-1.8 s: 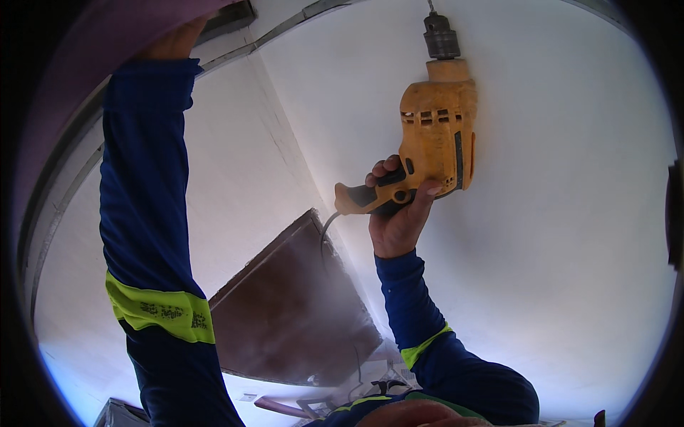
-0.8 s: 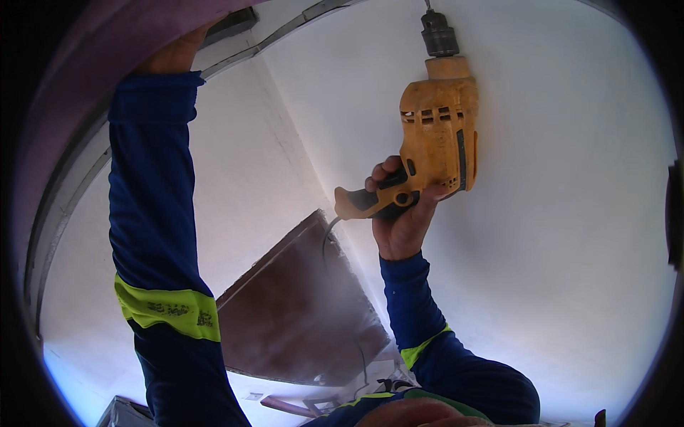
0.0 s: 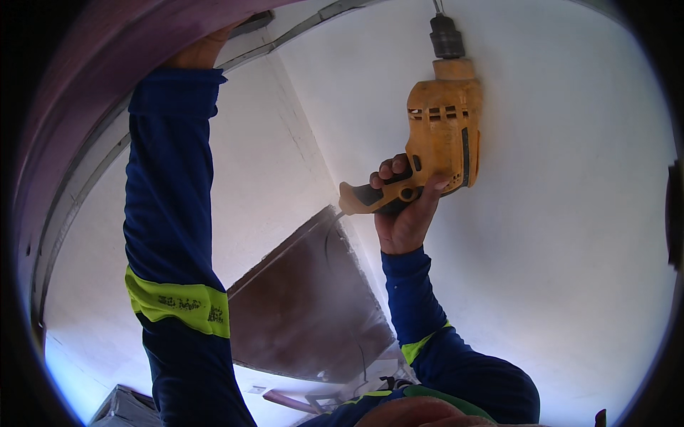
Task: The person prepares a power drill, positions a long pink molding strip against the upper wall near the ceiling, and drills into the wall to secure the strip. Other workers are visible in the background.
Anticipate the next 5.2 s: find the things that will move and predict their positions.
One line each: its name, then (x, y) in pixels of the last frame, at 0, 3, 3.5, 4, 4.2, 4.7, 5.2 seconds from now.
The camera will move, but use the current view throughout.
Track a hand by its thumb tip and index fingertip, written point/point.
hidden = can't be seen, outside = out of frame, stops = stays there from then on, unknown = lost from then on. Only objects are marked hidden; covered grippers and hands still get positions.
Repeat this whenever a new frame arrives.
yellow corded power drill: (441, 137) (408, 169) (409, 167) (409, 165) (426, 142) (446, 121) (442, 119)
long pink molding strip: (107, 59) hidden hidden (131, 16) outside outside outside
right hand: (449, 178)/(412, 151) (434, 190)/(394, 176) unknown

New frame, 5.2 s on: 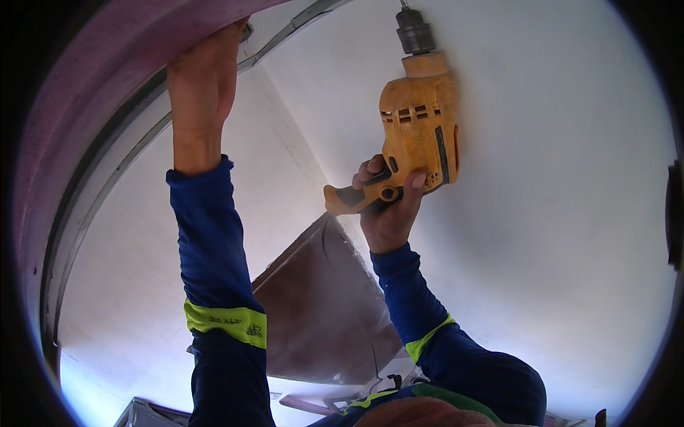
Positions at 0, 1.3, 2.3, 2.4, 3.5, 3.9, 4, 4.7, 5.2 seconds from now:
yellow corded power drill: (419, 137) (437, 146) (454, 115) (453, 111) (455, 68) (453, 72) (454, 73) (473, 69) (481, 70)
long pink molding strip: (112, 56) (95, 64) (77, 45) hidden hidden hidden hidden hidden hidden
left hand: (179, 46)/outside outside/(219, 3) outside outside outside outside outside outside unknown
right hand: (420, 168)/(386, 155) (445, 190)/(404, 164) (461, 148)/(418, 143) (458, 145)/(418, 141) (480, 100)/(426, 92) (473, 106)/(423, 106) (476, 108)/(422, 105) (494, 109)/(436, 97) (492, 106)/(447, 98)

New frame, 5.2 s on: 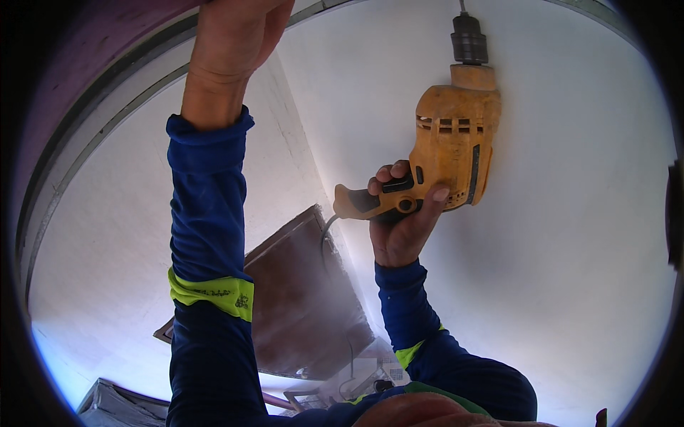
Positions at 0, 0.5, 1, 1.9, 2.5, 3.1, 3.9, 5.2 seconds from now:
yellow corded power drill: (452, 147) (466, 153) (457, 143) (471, 147) (469, 142) (455, 144) (456, 141) (474, 140)
long pink molding strip: (102, 35) (98, 18) (111, 20) (110, 6) (107, 6) (103, 28) (120, 20) outside
left hand: outside outside outside outside outside outside outside/(265, 5) outside/(277, 0)
right hand: (446, 186)/(414, 164) (469, 202)/(423, 168) (451, 183)/(415, 164) (469, 189)/(430, 163) (464, 188)/(428, 155) (454, 185)/(417, 155) (445, 177)/(419, 160) (458, 175)/(436, 155)

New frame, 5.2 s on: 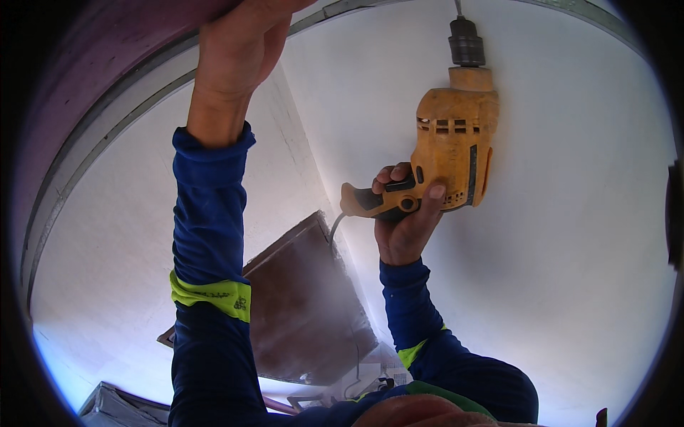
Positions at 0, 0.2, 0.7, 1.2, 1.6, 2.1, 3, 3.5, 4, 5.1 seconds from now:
yellow corded power drill: (453, 148) (458, 147) (455, 151) (469, 153) (477, 154) (471, 154) (440, 153) (469, 211) (464, 211) (441, 166)
long pink molding strip: (107, 47) (108, 42) (108, 49) (109, 37) (110, 29) (107, 39) (109, 63) (102, 74) (117, 44) (134, 76)
left hand: outside/(242, 32) (205, 10)/(233, 30) outside/(230, 38) outside/(261, 17) outside outside/(245, 25) (229, 46)/(230, 25) (200, 24)/(202, 25) (175, 25)/outside (251, 49)/(250, 14)
right hand: (436, 184)/(416, 164) (450, 189)/(421, 160) (441, 191)/(420, 162) (454, 195)/(431, 171) (448, 189)/(443, 162) (444, 185)/(438, 159) (402, 194)/(419, 176) (432, 253)/(462, 216) (430, 253)/(452, 215) (420, 198)/(430, 177)

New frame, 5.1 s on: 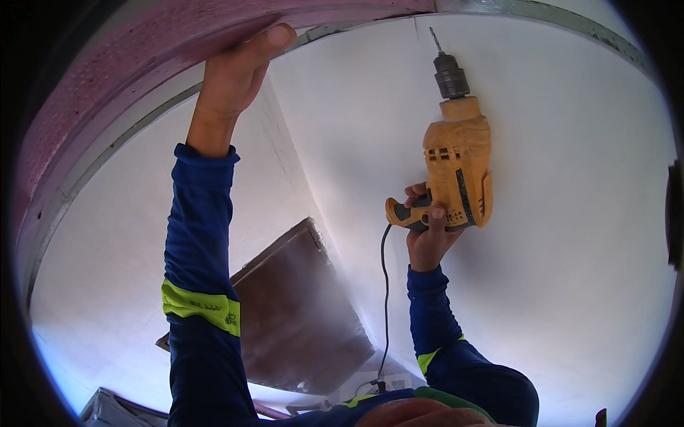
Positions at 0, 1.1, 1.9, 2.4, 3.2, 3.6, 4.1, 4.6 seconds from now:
yellow corded power drill: (456, 171) (440, 150) (438, 151) (433, 150) (419, 147) (416, 150) (421, 147) (425, 145)
long pink molding strip: (128, 69) (121, 42) (131, 40) (151, 25) (140, 18) (138, 19) (135, 26) (133, 22)
left hand: (261, 41)/(260, 4) (187, 30)/outside (217, 58)/outside unknown
right hand: (437, 205)/(444, 182) (407, 191)/(420, 159) (406, 190)/(413, 161) (409, 183)/(420, 161) (386, 187)/(403, 160) (385, 190)/(403, 163) (386, 187)/(402, 162) (382, 190)/(404, 170)

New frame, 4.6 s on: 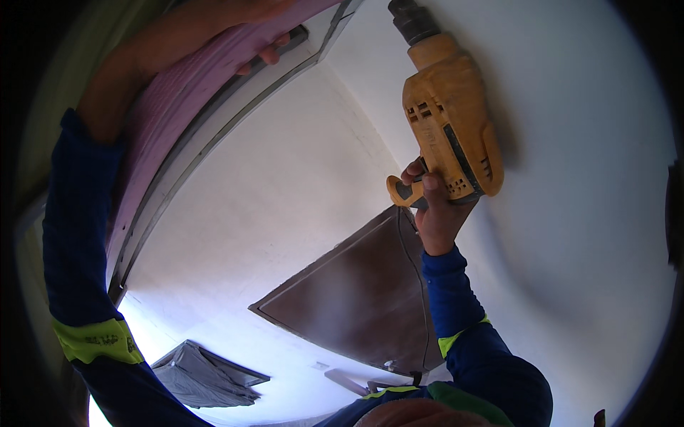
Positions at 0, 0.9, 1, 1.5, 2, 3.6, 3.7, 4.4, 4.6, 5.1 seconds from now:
right hand: (412, 174)/(434, 152) (419, 168)/(436, 138) (419, 168)/(436, 139) (411, 167)/(434, 147) (405, 164)/(422, 145) (397, 162)/(419, 141) (397, 163)/(419, 143) (403, 153)/(433, 125) (402, 158)/(425, 140) (397, 156)/(423, 130)

